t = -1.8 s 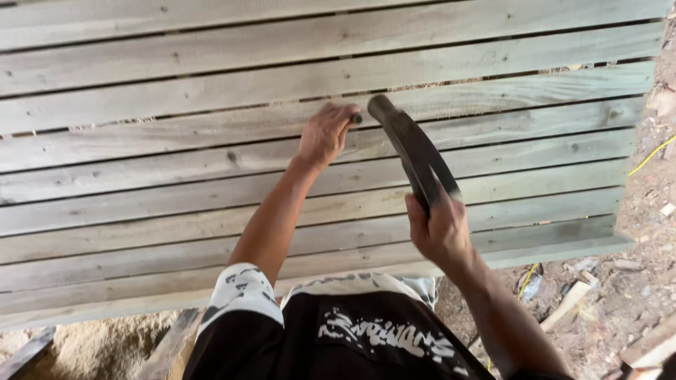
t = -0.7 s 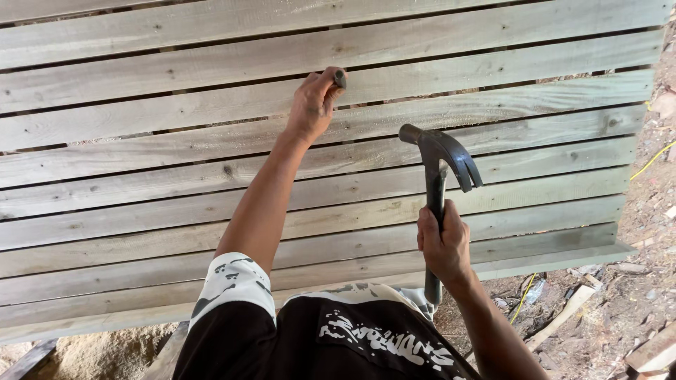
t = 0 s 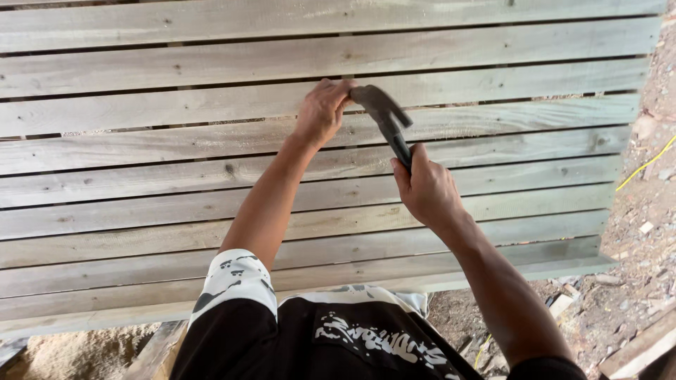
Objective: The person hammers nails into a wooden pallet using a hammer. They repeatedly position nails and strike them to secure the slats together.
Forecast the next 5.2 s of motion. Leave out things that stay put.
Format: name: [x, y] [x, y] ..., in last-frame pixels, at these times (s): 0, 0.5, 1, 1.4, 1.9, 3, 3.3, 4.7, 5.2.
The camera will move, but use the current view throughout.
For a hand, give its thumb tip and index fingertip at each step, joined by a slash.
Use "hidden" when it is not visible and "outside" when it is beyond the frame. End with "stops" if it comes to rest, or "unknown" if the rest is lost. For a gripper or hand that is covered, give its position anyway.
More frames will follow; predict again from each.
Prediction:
black claw hammer: [396, 139] [445, 192] [437, 192] [513, 145] [429, 202] [433, 215] [450, 164] hidden [459, 102]
metal nail punch: [350, 95] [325, 44] [347, 53] [351, 53] [343, 48] [359, 14] [358, 11] outside outside
left hand: [354, 98]/[356, 93] [332, 56]/[334, 50] [347, 58]/[345, 62] [349, 57]/[352, 56] [346, 44]/[348, 41] [362, 22]/[360, 16] [361, 19]/[357, 14] [348, 19]/outside [366, 15]/outside
right hand: [402, 167]/[412, 177] [432, 212]/[431, 225] [426, 209]/[426, 222] [442, 168]/[439, 172] [421, 211]/[427, 217] [423, 228]/[421, 240] [436, 184]/[435, 197] unknown

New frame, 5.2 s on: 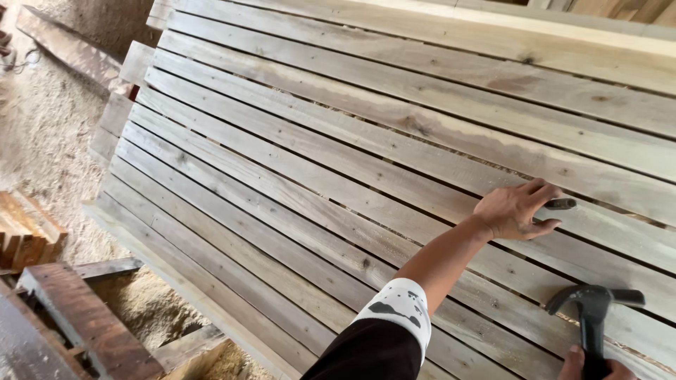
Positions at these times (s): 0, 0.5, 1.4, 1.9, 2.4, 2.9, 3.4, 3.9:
black claw hammer: [591, 340] [589, 333] [543, 351] [541, 352] [557, 349] [671, 299] [610, 276] [538, 326]
metal nail punch: [559, 204] [557, 211] [566, 137] [587, 157] [603, 169] [601, 188] [603, 192] [575, 127]
left hand: [560, 223]/[559, 197] [564, 232]/[561, 207] [576, 155]/[577, 154] [595, 178]/[591, 171] [606, 188]/[606, 180] [602, 199]/[604, 187] [606, 193]/[624, 189] [585, 139]/[587, 138]
right hand: [578, 339]/[603, 355] [569, 323]/[593, 341] [527, 352]/[551, 370] [525, 352]/[551, 369] [545, 361]/[556, 369] [634, 297]/[635, 313] [592, 299]/[602, 309] [525, 329]/[522, 336]

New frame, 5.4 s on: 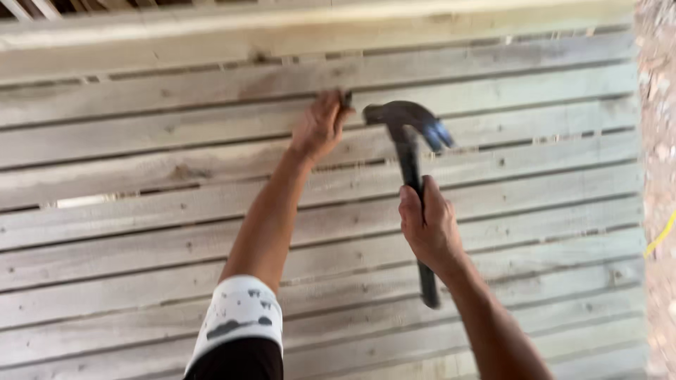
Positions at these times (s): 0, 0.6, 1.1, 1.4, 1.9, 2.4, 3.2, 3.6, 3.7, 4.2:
black claw hammer: [410, 171] [417, 225] [419, 231] [463, 109] [421, 132] [394, 99] [427, 197] [428, 197] [430, 196] [437, 45]
metal nail punch: [346, 101] [329, 34] [339, 44] [348, 57] [347, 40] [351, 64] [327, 29] [335, 27] [336, 26] [345, 23]
left hand: [352, 102]/[347, 98] [342, 50]/[340, 52] [351, 55]/[344, 54] [356, 63]/[346, 63] [357, 50]/[352, 47] [360, 73]/[354, 64] [334, 33]/[333, 35] [336, 23]/[335, 33] [337, 21]/[335, 33] [353, 34]/[344, 31]
right hand: [407, 189]/[412, 199] [407, 238]/[414, 248] [409, 237]/[414, 248] [450, 149]/[446, 164] [410, 140]/[418, 155] [393, 115]/[408, 126] [415, 208]/[425, 219] [418, 210]/[425, 221] [420, 210]/[426, 220] [401, 75]/[413, 82]

